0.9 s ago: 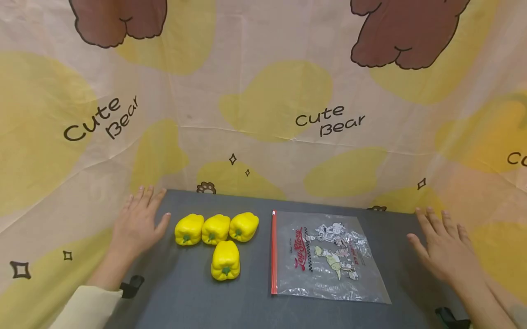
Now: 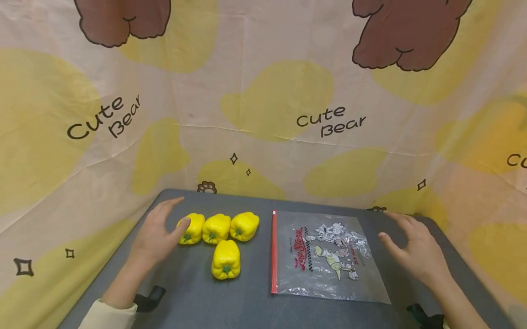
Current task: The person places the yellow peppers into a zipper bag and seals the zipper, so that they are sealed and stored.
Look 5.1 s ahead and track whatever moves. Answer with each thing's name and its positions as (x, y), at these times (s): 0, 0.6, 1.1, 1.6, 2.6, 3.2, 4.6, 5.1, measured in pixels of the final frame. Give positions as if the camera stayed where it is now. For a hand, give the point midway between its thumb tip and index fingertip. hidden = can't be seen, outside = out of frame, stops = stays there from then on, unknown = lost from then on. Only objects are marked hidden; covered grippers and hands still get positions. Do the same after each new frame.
left hand: (184, 210) (224, 219) (256, 233) (266, 240) (271, 249) (272, 251) (275, 251) (276, 249)
right hand: (379, 224) (353, 223) (332, 225) (317, 231) (293, 242) (290, 248) (290, 242) (283, 239)

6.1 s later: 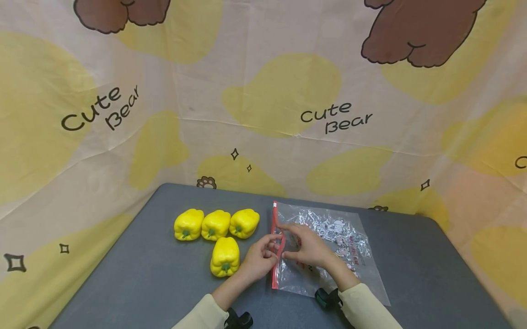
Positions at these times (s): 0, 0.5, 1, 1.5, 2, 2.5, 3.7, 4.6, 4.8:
left hand: (277, 248) (279, 249) (277, 249) (277, 252) (256, 246) (227, 243) (222, 249) stops

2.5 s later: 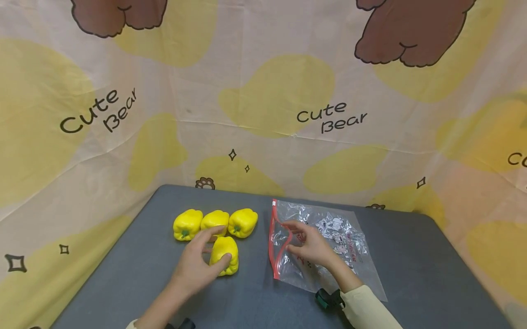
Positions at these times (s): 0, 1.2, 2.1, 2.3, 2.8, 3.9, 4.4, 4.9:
yellow bell pepper: (224, 256) (224, 255) (223, 255) (223, 256) (230, 253) (254, 248) (265, 246) (272, 246)
left hand: (225, 242) (221, 248) (222, 247) (222, 248) (228, 246) (249, 241) (257, 242) (262, 243)

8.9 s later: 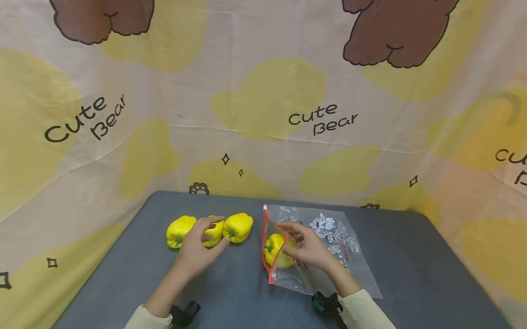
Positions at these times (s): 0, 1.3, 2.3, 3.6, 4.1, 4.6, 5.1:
left hand: (223, 230) (168, 228) (168, 232) (171, 230) (170, 230) (164, 230) (167, 227)

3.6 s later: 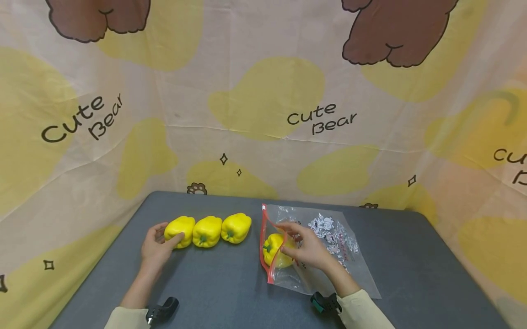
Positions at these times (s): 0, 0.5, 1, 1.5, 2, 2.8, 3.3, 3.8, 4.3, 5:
yellow bell pepper: (179, 232) (179, 232) (174, 232) (177, 228) (184, 224) (220, 238) (238, 247) (246, 249) (250, 247) (257, 247)
left hand: (169, 230) (169, 230) (163, 230) (166, 226) (173, 224) (210, 237) (228, 243) (236, 244) (240, 242) (249, 242)

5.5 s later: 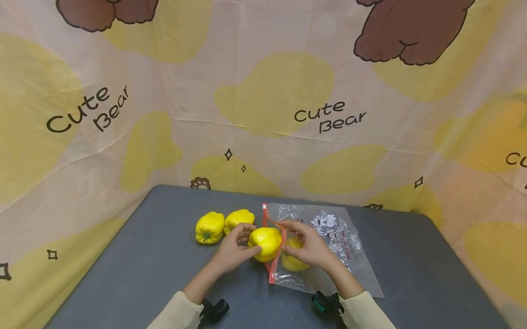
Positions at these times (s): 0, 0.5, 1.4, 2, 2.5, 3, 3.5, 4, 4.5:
yellow bell pepper: (265, 244) (270, 244) (281, 243) (284, 243) stops
left hand: (256, 239) (260, 238) (268, 238) (269, 240) (272, 240) (267, 240) (253, 237) (231, 227) (215, 222)

